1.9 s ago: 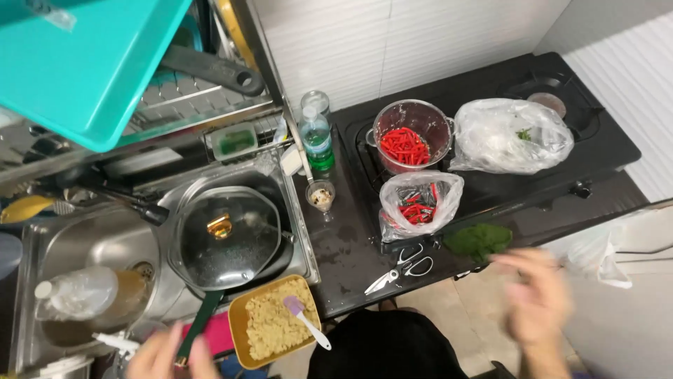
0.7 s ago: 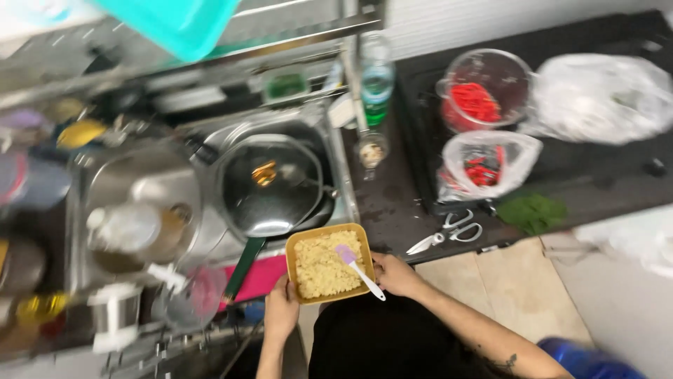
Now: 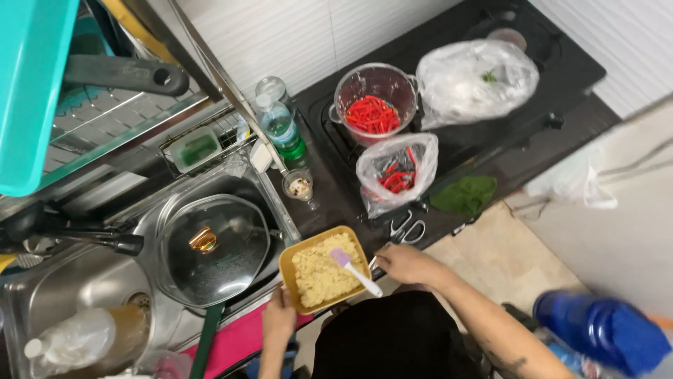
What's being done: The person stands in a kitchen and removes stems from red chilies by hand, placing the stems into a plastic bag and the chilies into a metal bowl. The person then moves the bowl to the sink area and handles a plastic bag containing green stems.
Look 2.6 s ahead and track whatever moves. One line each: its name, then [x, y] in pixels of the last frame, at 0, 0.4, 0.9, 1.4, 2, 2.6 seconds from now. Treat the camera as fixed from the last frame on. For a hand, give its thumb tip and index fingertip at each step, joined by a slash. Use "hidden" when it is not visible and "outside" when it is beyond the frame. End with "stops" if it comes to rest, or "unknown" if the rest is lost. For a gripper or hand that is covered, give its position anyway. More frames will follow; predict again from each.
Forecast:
purple spatula with white handle: [355, 272] [365, 256] stops
red chili: hidden hidden [410, 150] [439, 144] [439, 114] hidden
left hand: [286, 291]/[281, 283] [363, 214]/[345, 196] [433, 173]/[417, 155] [447, 142]/[445, 137] [441, 121]/[442, 114] [391, 90]/[391, 84]
right hand: [376, 259]/[378, 264] [406, 170]/[401, 171] [418, 163]/[414, 159] [440, 140]/[437, 147] [479, 88]/[470, 94] [443, 132]/[431, 124]

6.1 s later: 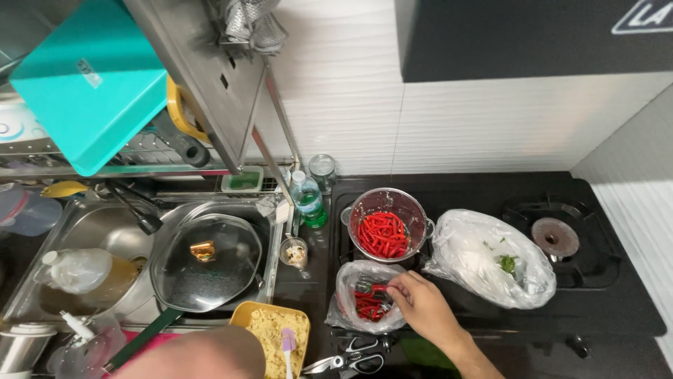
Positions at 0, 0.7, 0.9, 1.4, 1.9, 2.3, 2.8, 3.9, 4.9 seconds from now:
red chili: [381, 288] [407, 262] [411, 263] [433, 292] hidden hidden hidden hidden hidden
red chili: hidden hidden hidden hidden hidden hidden [376, 279] [405, 295] [435, 291]
right hand: [389, 290]/[388, 290] [415, 273]/[405, 264] [427, 270]/[418, 260] [441, 276]/[437, 282] [496, 260]/[506, 246] [376, 291]/[374, 286] [379, 282]/[380, 282] [409, 288]/[404, 290] [446, 300]/[443, 298]

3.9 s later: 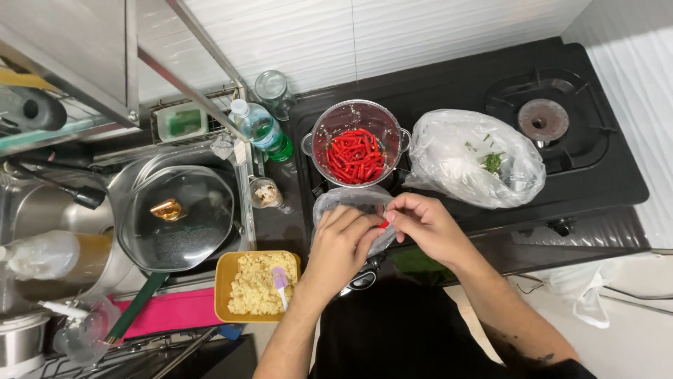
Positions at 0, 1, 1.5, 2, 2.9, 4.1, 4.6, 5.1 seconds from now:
red chili: [384, 224] [416, 214] [411, 220] [428, 215] hidden hidden hidden hidden
red chili: hidden hidden hidden hidden hidden [376, 211] [337, 148] hidden
left hand: [382, 228]/[382, 224] [410, 214]/[409, 217] [405, 222]/[407, 221] [416, 213]/[422, 212] [345, 218]/[347, 219] [364, 205]/[367, 196] [338, 156]/[334, 138] [345, 217]/[349, 217]
right hand: [388, 214]/[383, 217] [430, 219]/[427, 217] [421, 213]/[416, 215] [446, 201]/[438, 205] [401, 199]/[398, 189] [396, 216]/[389, 215] [512, 149]/[510, 141] [439, 171]/[444, 152]

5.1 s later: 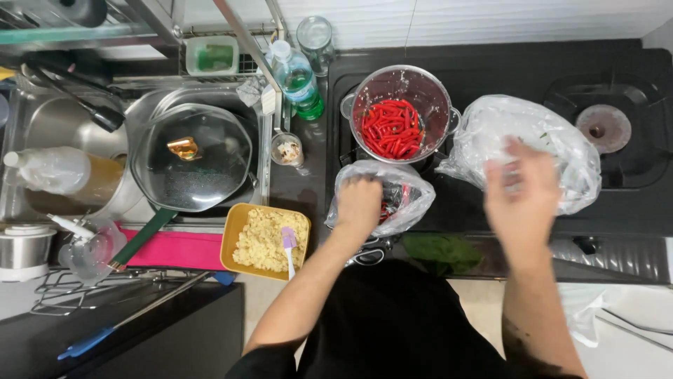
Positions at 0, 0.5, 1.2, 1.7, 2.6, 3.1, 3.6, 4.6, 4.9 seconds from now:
red chili: hidden [375, 185] [405, 199] [431, 196] hidden hidden hidden hidden hidden
red chili: hidden hidden hidden hidden hidden [382, 179] [396, 185] hidden hidden
left hand: [370, 192]/[374, 192] [383, 185]/[382, 179] [387, 192]/[393, 184] [418, 188]/[426, 187] [371, 194]/[376, 198] [382, 189]/[382, 175] [399, 190]/[400, 176] [382, 139]/[386, 128] [378, 212]/[376, 210]
right hand: [493, 163]/[506, 143] [418, 200]/[420, 176] [419, 205]/[415, 204] [445, 202]/[438, 200] [447, 181]/[448, 173] [411, 201]/[405, 189] [416, 199]/[412, 191] [576, 161]/[573, 152] [516, 156]/[520, 156]

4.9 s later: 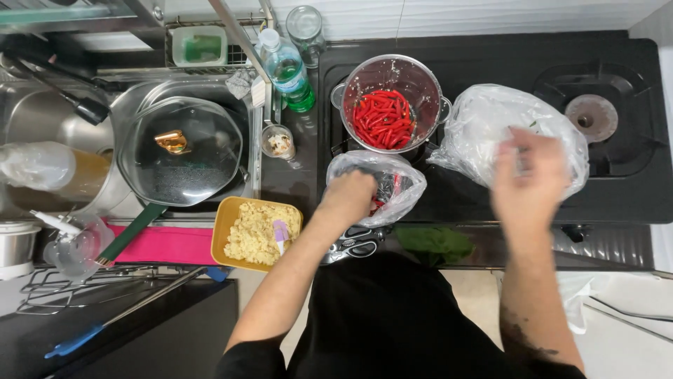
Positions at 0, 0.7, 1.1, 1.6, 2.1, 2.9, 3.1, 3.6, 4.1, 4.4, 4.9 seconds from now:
small clear plastic bag of chilies: [379, 188] [379, 188] [379, 188] [379, 188] [379, 188] [371, 191] [379, 190] [389, 191] [410, 192] stops
red chili: hidden hidden [404, 180] [426, 182] hidden hidden hidden hidden hidden hidden hidden
red chili: hidden hidden hidden hidden hidden hidden [405, 180] [389, 180] [401, 181] [418, 178] [405, 123]
left hand: [370, 204]/[369, 202] [402, 178]/[394, 167] [400, 181]/[405, 178] [427, 181]/[434, 180] [377, 123]/[386, 107] [401, 193]/[397, 182] [402, 196]/[397, 180] [391, 188]/[392, 183] [400, 188]/[406, 178] [417, 183]/[424, 176] [394, 128]/[403, 115]
right hand: [507, 144]/[511, 144] [390, 190]/[389, 177] [413, 177]/[407, 173] [436, 173]/[428, 178] [559, 148]/[562, 134] [416, 185]/[407, 179] [420, 184]/[412, 167] [413, 176]/[407, 165] [410, 173]/[410, 171] [430, 166]/[424, 174] [560, 141]/[561, 138]

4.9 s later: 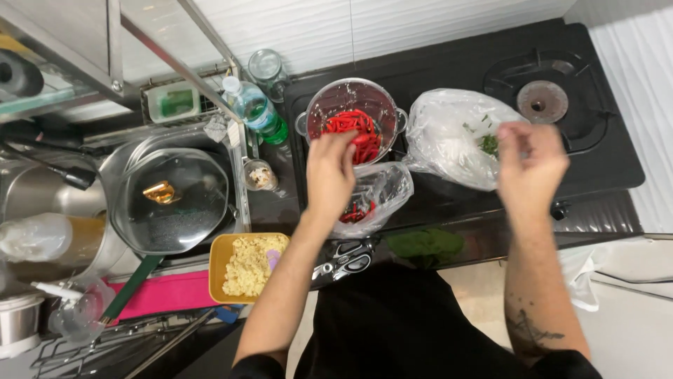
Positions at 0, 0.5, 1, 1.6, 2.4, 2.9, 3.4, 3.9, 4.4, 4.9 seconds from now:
small clear plastic bag of chilies: [371, 200] [357, 200] [351, 203] [353, 204] [360, 207] stops
red chili: hidden hidden hidden hidden [383, 191] [384, 186] [344, 137] hidden hidden hidden
red chili: hidden hidden hidden hidden hidden hidden hidden hidden [346, 181] [365, 190]
left hand: [352, 146]/[358, 132] [357, 212]/[359, 212] [362, 234]/[355, 206] [358, 231]/[355, 204] [367, 196]/[373, 190] [370, 195]/[371, 189] [340, 146]/[341, 143] [352, 203]/[350, 202] [346, 178]/[344, 171] [360, 186]/[360, 180]
right hand: [502, 131]/[503, 128] [380, 193]/[378, 194] [379, 210]/[379, 205] [383, 215]/[375, 209] [398, 196]/[395, 185] [406, 180]/[401, 180] [502, 129]/[501, 133] [443, 153]/[440, 145] [373, 198]/[367, 186] [382, 198]/[378, 198]

